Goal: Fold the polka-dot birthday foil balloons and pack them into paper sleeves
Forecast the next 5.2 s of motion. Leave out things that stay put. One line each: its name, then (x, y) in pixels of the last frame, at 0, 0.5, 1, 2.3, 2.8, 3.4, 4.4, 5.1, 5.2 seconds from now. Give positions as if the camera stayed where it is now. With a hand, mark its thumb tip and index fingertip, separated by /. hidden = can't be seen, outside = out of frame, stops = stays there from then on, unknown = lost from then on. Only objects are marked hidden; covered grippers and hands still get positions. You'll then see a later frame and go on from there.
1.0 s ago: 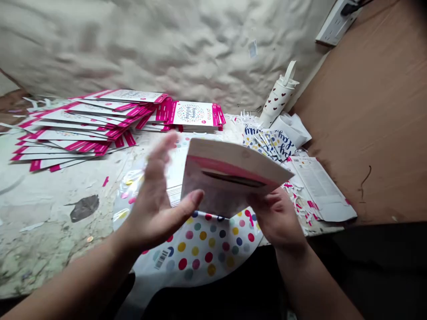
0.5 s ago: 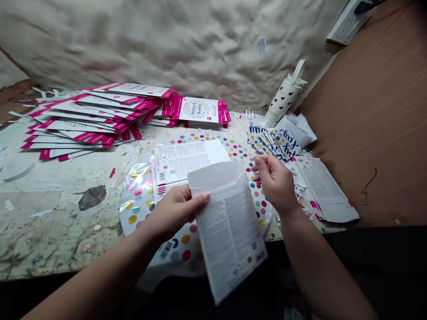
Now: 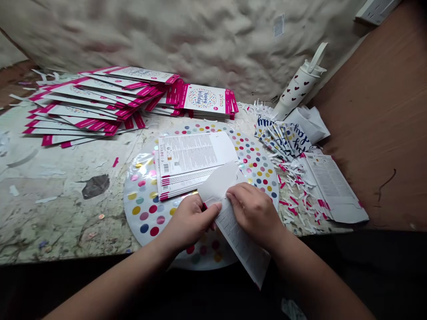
white and pink paper sleeve: (237, 224) (237, 211) (233, 202) (233, 188) (238, 181) (191, 120) (132, 71) stops
white and pink paper sleeve: (195, 152) (195, 152) (195, 152) (195, 152) (195, 152) (195, 152) (202, 176) (195, 200) (192, 208)
folded polka-dot foil balloon: hidden hidden hidden hidden hidden hidden (285, 131) (266, 208) (263, 191)
left hand: (224, 205)/(218, 219) (219, 201)/(214, 214) (202, 223)/(218, 216) (220, 205)/(217, 209) (215, 203)/(213, 214) (156, 128)/(166, 109) (234, 186)/(234, 174) (226, 222)/(231, 199) (226, 216)/(231, 205)
right hand: (235, 197)/(229, 199) (277, 179)/(273, 174) (252, 229)/(237, 215) (230, 228)/(221, 212) (236, 204)/(235, 210) (265, 163)/(274, 142) (284, 150)/(282, 141) (270, 198)/(264, 187) (270, 188)/(266, 180)

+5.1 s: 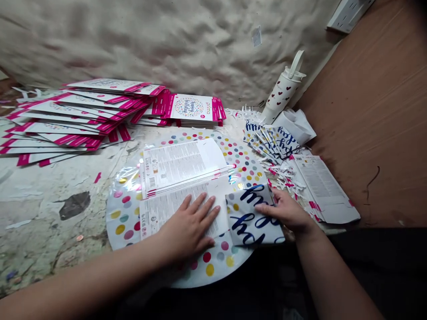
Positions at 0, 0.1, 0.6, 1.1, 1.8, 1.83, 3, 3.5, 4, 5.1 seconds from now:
white and pink paper sleeve: (183, 212) (180, 221) (184, 237) (182, 240) (190, 251) (189, 253) (197, 260) (200, 240) (224, 182) (221, 236)
folded polka-dot foil balloon: (254, 216) (251, 199) (251, 193) (251, 193) (250, 206) (251, 206) (243, 206) (232, 196) (217, 183) hidden
left hand: (214, 234)/(220, 208) (213, 227)/(219, 214) (215, 217)/(219, 213) (216, 217)/(218, 212) (222, 219)/(221, 221) (221, 219)/(221, 221) (224, 225)/(224, 229) (222, 209)/(221, 212) unknown
right hand: (257, 206)/(252, 194) (257, 195)/(253, 187) (254, 190)/(255, 184) (257, 190)/(258, 184) (255, 206)/(249, 197) (256, 206)/(249, 197) (242, 201)/(242, 193) (232, 202)/(229, 202) (241, 200)/(242, 185) (226, 210)/(217, 212)

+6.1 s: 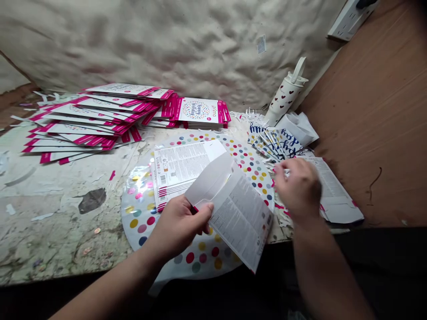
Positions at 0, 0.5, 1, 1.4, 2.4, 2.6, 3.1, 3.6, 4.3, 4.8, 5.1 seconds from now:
white and pink paper sleeve: (234, 212) (269, 172) (232, 184) (222, 195) (221, 193) (223, 193) (222, 189) (220, 185) (235, 219) (226, 226) (231, 178)
left hand: (215, 206)/(211, 222) (205, 187)/(196, 146) (193, 219)/(205, 216) (209, 252)/(220, 234) (194, 214)/(192, 212) (210, 245)/(206, 256) (207, 205)/(207, 206) (206, 207)/(207, 222) (216, 199)/(215, 191) (210, 195)/(213, 185) (207, 191)/(215, 165)
right hand: (271, 170)/(273, 169) (269, 194)/(274, 176) (267, 215)/(256, 205) (240, 241)/(228, 229) (237, 222)/(230, 213) (237, 230)/(222, 214) (222, 228)/(213, 217) (215, 216)/(208, 211) (239, 206)/(239, 184) (260, 175)/(267, 168) (263, 161)/(258, 157)

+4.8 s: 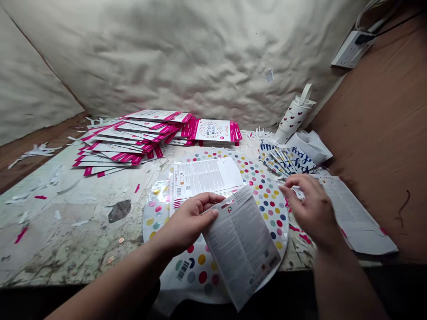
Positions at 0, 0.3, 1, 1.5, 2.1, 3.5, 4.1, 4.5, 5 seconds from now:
white and pink paper sleeve: (240, 244) (247, 198) (157, 115) stops
white and pink paper sleeve: (207, 176) (207, 176) (207, 176) (209, 179) (216, 215) (213, 245) (217, 247) (230, 219) (248, 197)
folded polka-dot foil balloon: hidden hidden hidden (288, 162) (259, 190) (264, 217) (260, 215) (248, 201) (245, 200)
left hand: (227, 211)/(229, 202) (226, 208)/(233, 185) (199, 156)/(200, 143) (206, 204)/(219, 193) (250, 187)/(252, 190) (238, 226)/(242, 222) (241, 224)/(240, 224) (235, 207)/(239, 201) (231, 222)/(221, 181)
right hand: (274, 194)/(280, 188) (277, 181)/(271, 177) (289, 189)/(287, 185) (293, 166)/(293, 164) (257, 200)/(250, 195) (268, 217)/(266, 205) (256, 206)/(261, 202) (254, 216)/(253, 201) (254, 226)/(262, 193)

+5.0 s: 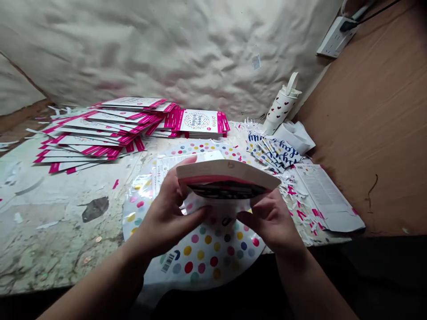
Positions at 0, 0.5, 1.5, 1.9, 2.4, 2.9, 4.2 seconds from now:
white and pink paper sleeve: (227, 187) (220, 204) (227, 241) (222, 216) (227, 208) (229, 200) (232, 200)
left hand: (212, 213)/(201, 172) (207, 204)/(205, 193) (215, 214)/(211, 226) (211, 212)/(209, 223) (197, 234)/(209, 228) (216, 236)/(218, 236) (213, 206)/(215, 211)
right hand: (235, 215)/(243, 183) (252, 187)/(249, 185) (221, 210)/(216, 214) (254, 208)/(255, 184) (244, 232)/(232, 220) (237, 239)/(232, 236) (225, 216)/(225, 210)

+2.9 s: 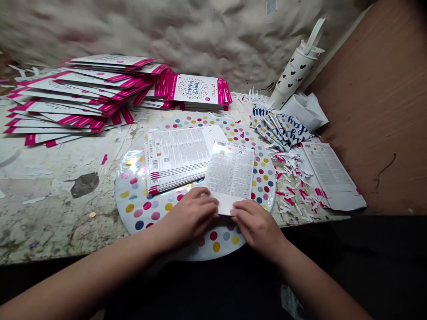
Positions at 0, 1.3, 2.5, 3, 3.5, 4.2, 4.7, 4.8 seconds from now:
white and pink paper sleeve: (229, 178) (233, 178) (237, 186) (238, 203) (217, 130) (114, 55) stops
white and pink paper sleeve: (183, 148) (183, 148) (183, 148) (183, 148) (183, 148) (185, 150) (189, 189) (200, 213)
folded polka-dot foil balloon: hidden hidden hidden hidden hidden (285, 131) (276, 120) (249, 138)
left hand: (215, 214)/(217, 214) (211, 184)/(214, 189) (219, 189)/(214, 178) (221, 193)/(224, 176) (159, 122)/(170, 116) (200, 172)/(199, 149) (217, 208)/(222, 192) (227, 181)/(230, 173)
right hand: (236, 217)/(231, 213) (224, 195)/(224, 189) (250, 196)/(253, 191) (262, 173)/(261, 172) (297, 120)/(278, 113) (289, 136)/(292, 128) (281, 135)/(277, 131) (255, 156)/(246, 147)

